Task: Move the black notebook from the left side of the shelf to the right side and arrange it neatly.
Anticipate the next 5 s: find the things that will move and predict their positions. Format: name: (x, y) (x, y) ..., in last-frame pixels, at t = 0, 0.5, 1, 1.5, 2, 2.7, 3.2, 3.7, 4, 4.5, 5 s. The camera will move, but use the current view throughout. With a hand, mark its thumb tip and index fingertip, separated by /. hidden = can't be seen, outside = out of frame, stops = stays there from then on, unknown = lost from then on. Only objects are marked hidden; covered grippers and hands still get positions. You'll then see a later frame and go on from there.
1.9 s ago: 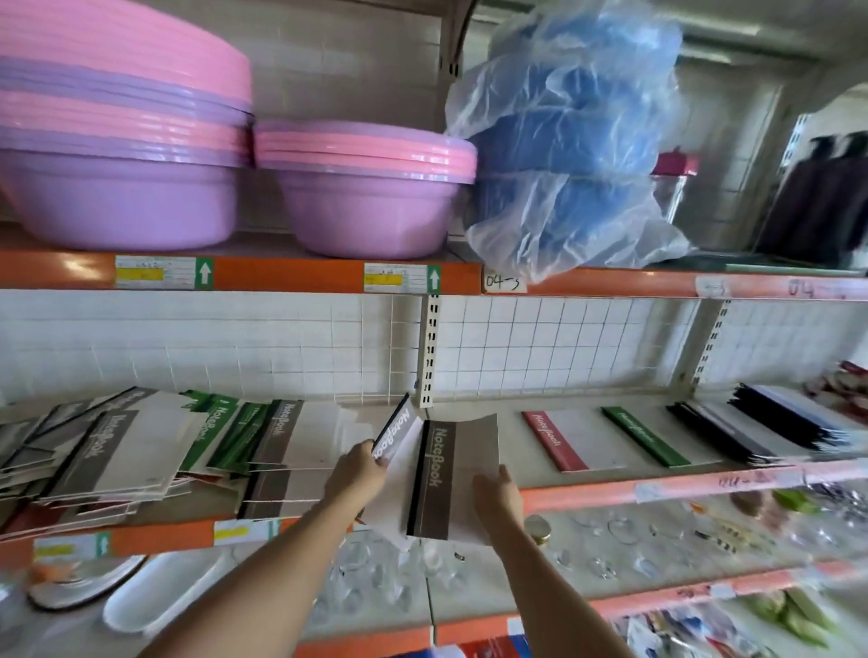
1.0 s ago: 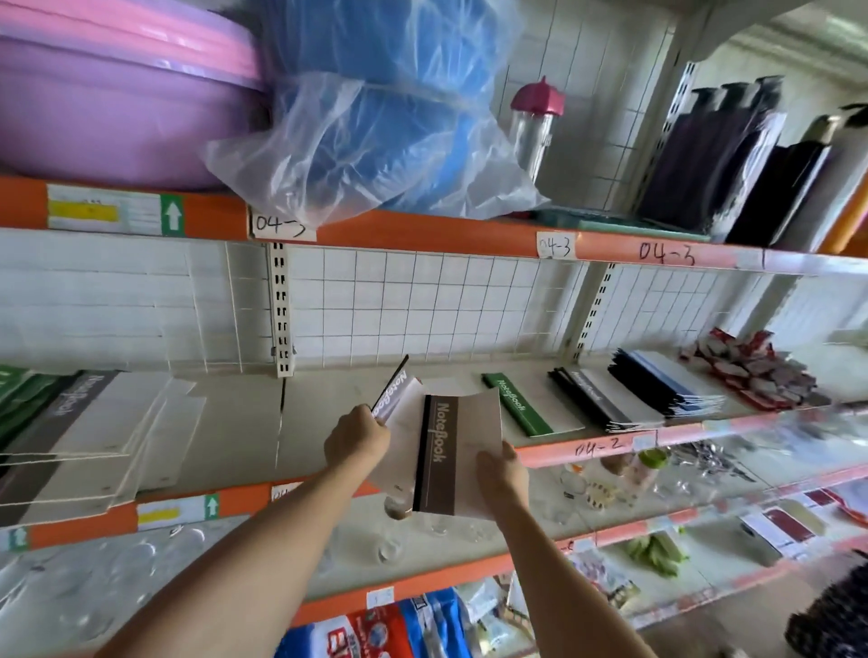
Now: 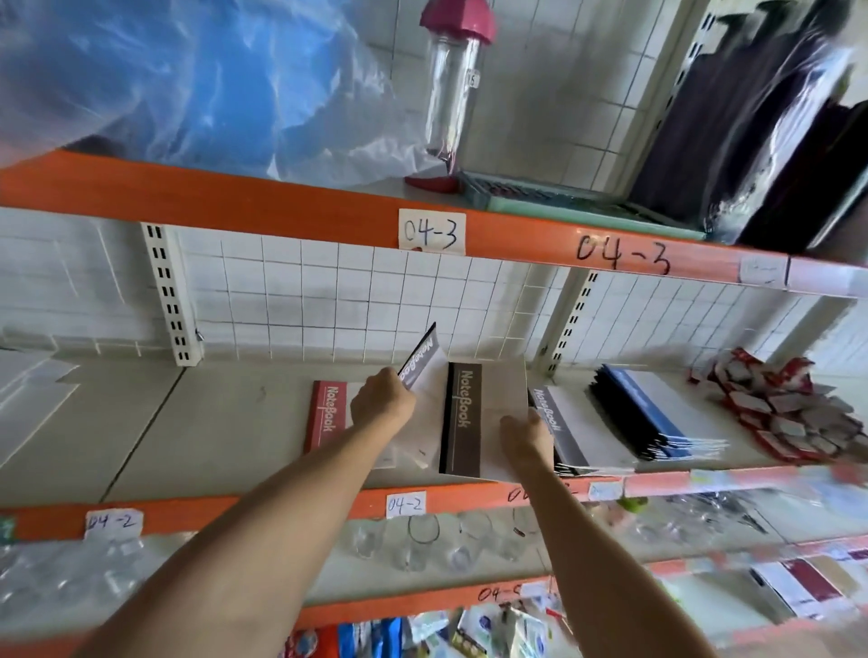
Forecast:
black-spined notebook: (425, 400) (477, 392) (513, 389) (558, 427) (571, 426) stops
black-spined notebook: (484, 421) (558, 418) (570, 432) (620, 448) hidden hidden hidden hidden hidden hidden hidden
left hand: (399, 385)/(393, 387) (453, 385)/(441, 385) (495, 389)/(480, 392) (535, 412)/(519, 409) (532, 412)/(508, 396) (296, 440)/(268, 418) (3, 494)/outside outside outside outside outside
right hand: (509, 425)/(510, 421) (575, 413)/(584, 408) (587, 427)/(592, 418) (601, 411)/(599, 412) (565, 417)/(564, 396) (340, 459)/(353, 412) (75, 498)/(113, 448) outside outside outside outside

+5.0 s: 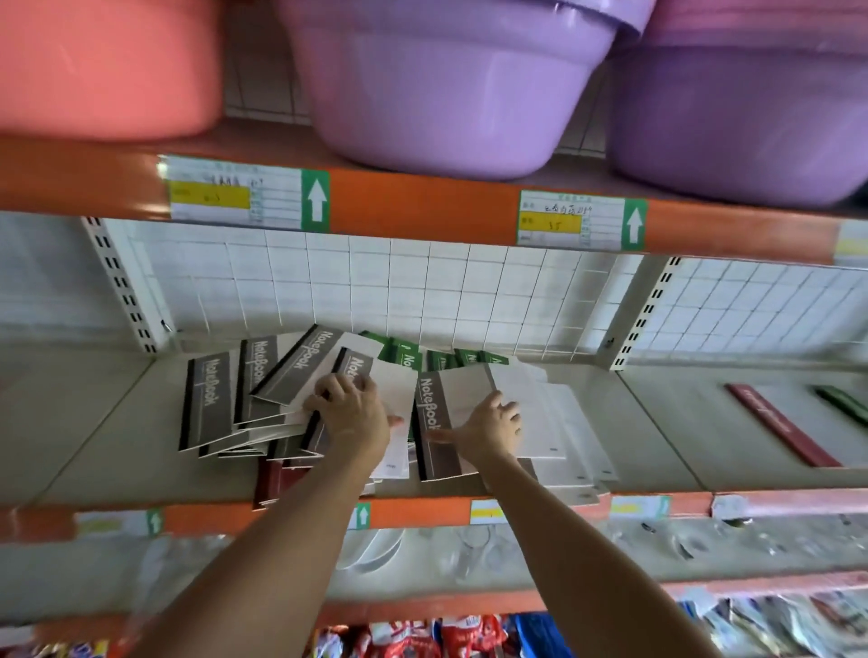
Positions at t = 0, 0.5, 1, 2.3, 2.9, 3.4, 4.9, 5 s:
black-spined notebook: (369, 414) (413, 422) (487, 408) (818, 445) outside outside outside outside
black-spined notebook: (454, 421) (474, 422) (530, 432) (867, 474) outside outside hidden hidden
left hand: (395, 414)/(357, 378) (384, 424)/(388, 403) (480, 403)/(482, 359) (841, 422)/(803, 421) outside outside outside outside
right hand: (426, 435)/(495, 403) (474, 436)/(497, 416) (569, 443)/(572, 431) outside outside outside outside outside

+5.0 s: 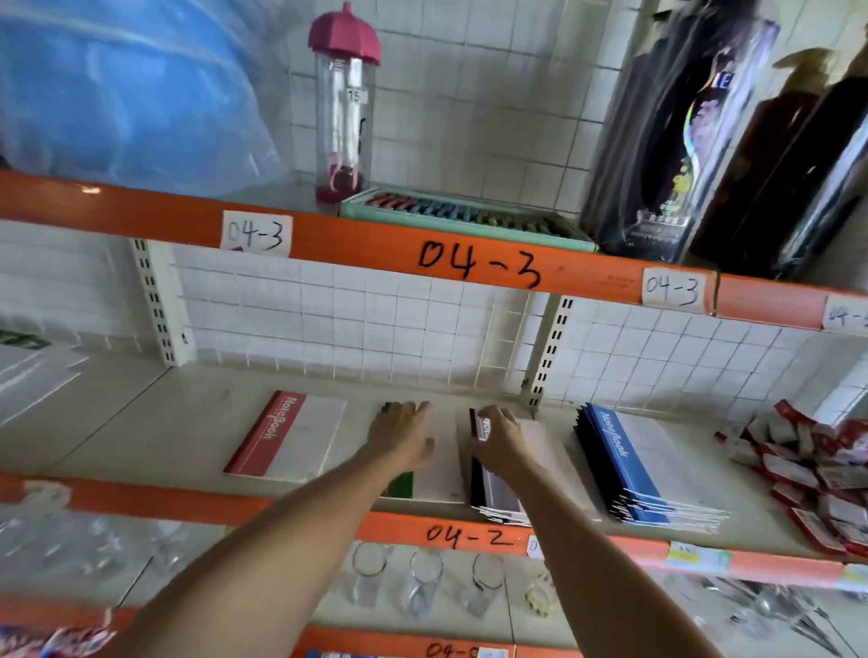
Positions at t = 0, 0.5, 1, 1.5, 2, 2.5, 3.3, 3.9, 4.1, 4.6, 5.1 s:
black-spined notebook: outside outside outside outside outside outside outside outside outside outside (216, 459)
black-spined notebook: outside outside outside outside outside outside outside outside outside (58, 582) (272, 488)
left hand: (430, 435)/(423, 408) (179, 443)/(171, 422) outside outside outside outside outside outside outside (6, 478)/(25, 473) (219, 424)/(233, 416)
right hand: (475, 443)/(480, 416) (220, 462)/(250, 430) outside/(36, 432) outside (3, 377)/(55, 370) outside/(1, 394) outside outside outside (79, 648)/(126, 600) (299, 526)/(320, 494)

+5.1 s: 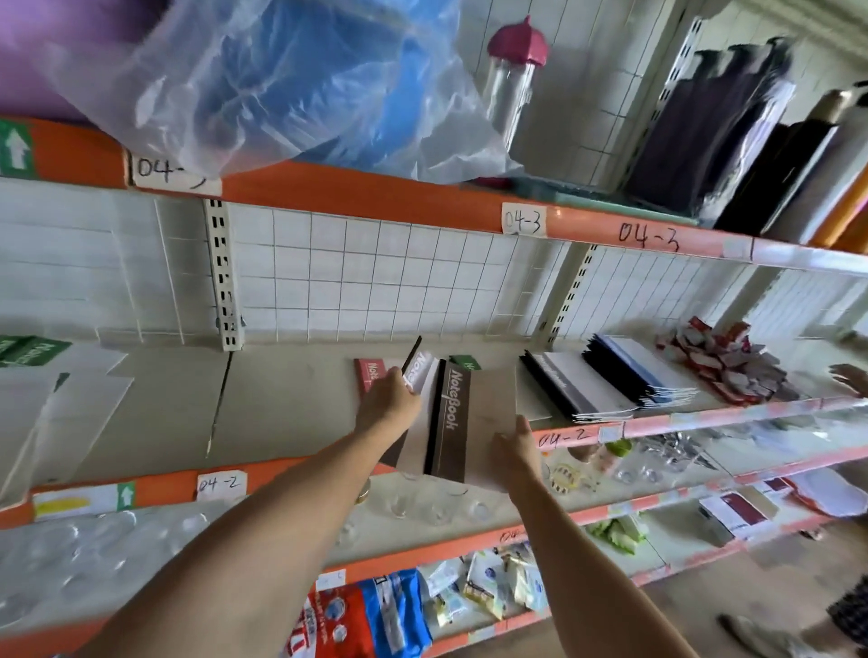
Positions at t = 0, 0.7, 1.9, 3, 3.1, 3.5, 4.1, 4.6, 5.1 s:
black-spined notebook: (418, 411) (478, 393) (544, 387) (572, 383) stops
black-spined notebook: (471, 423) (552, 382) hidden hidden hidden hidden hidden hidden hidden
black-spined notebook: (84, 423) (84, 423) (84, 423) (84, 423) (84, 423) (84, 423) (84, 423) (16, 453) (34, 447)
black-spined notebook: (20, 431) (20, 431) (20, 431) (20, 431) (20, 431) (20, 431) (20, 431) (96, 404) (88, 423)
left hand: (402, 384)/(398, 378) (484, 361)/(474, 358) (563, 370)/(557, 370) (393, 414)/(368, 398) (349, 428)/(323, 409) (166, 463)/(133, 446) outside outside (4, 411)/outside
right hand: (500, 445)/(498, 422) (576, 396)/(570, 378) (607, 375)/(599, 370) (418, 416)/(424, 375) (375, 428)/(383, 385) (200, 469)/(216, 429) outside/(56, 415) (121, 391)/(146, 379) (104, 413)/(139, 419)

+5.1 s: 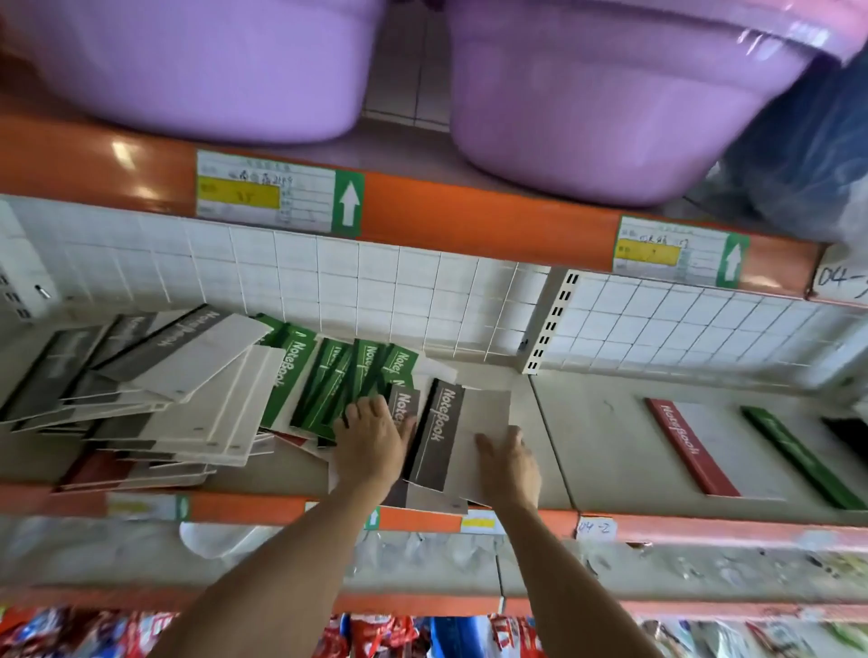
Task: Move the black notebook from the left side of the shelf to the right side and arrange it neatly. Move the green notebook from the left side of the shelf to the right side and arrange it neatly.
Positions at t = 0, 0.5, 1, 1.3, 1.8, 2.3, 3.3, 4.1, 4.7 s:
black-spined notebook: (404, 448) (408, 437) (417, 431) (432, 429) (566, 434) (685, 460) (828, 438) outside outside
black-spined notebook: (458, 440) (455, 435) (457, 450) (505, 450) (676, 476) (808, 509) outside outside hidden
left hand: (411, 421)/(375, 420) (406, 416)/(375, 424) (402, 425)/(397, 418) (425, 397)/(422, 377) (572, 410)/(560, 379) (707, 432)/(689, 429) (845, 408)/(828, 405) outside outside
right hand: (482, 436)/(502, 444) (481, 430)/(502, 442) (485, 443)/(499, 440) (533, 435)/(538, 429) (706, 467)/(707, 451) (839, 511)/(844, 505) outside outside outside

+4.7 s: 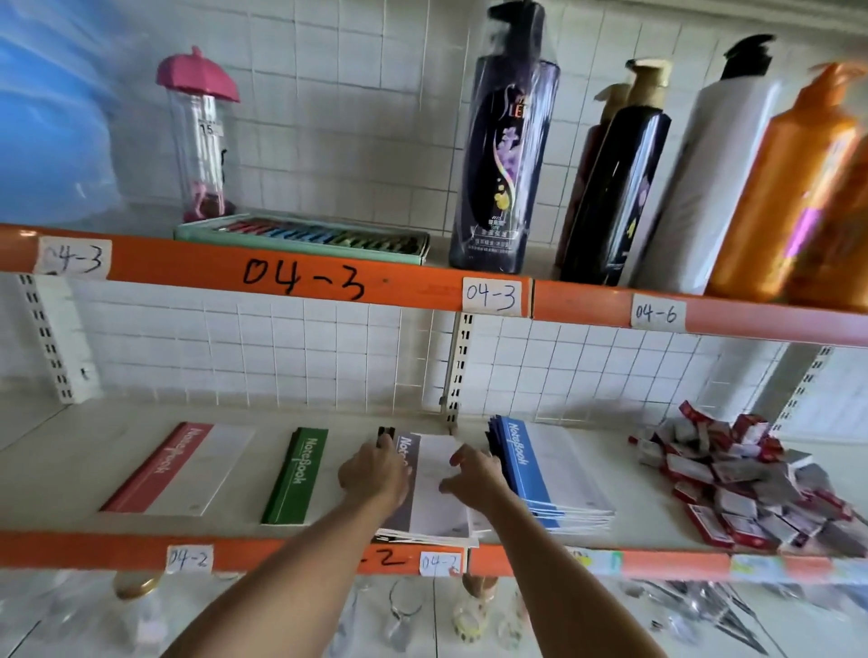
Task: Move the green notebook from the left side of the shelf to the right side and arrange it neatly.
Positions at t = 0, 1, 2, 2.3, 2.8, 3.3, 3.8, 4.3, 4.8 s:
green-spined notebook: outside outside outside outside outside outside outside outside (3, 454)
green-spined notebook: outside outside outside outside outside outside outside outside (53, 506)
left hand: (406, 460)/(382, 442) (20, 486)/(23, 446) outside outside outside outside outside outside outside
right hand: (437, 487)/(450, 463) (54, 495)/(111, 440) outside outside outside outside outside outside (49, 498)/(73, 499)

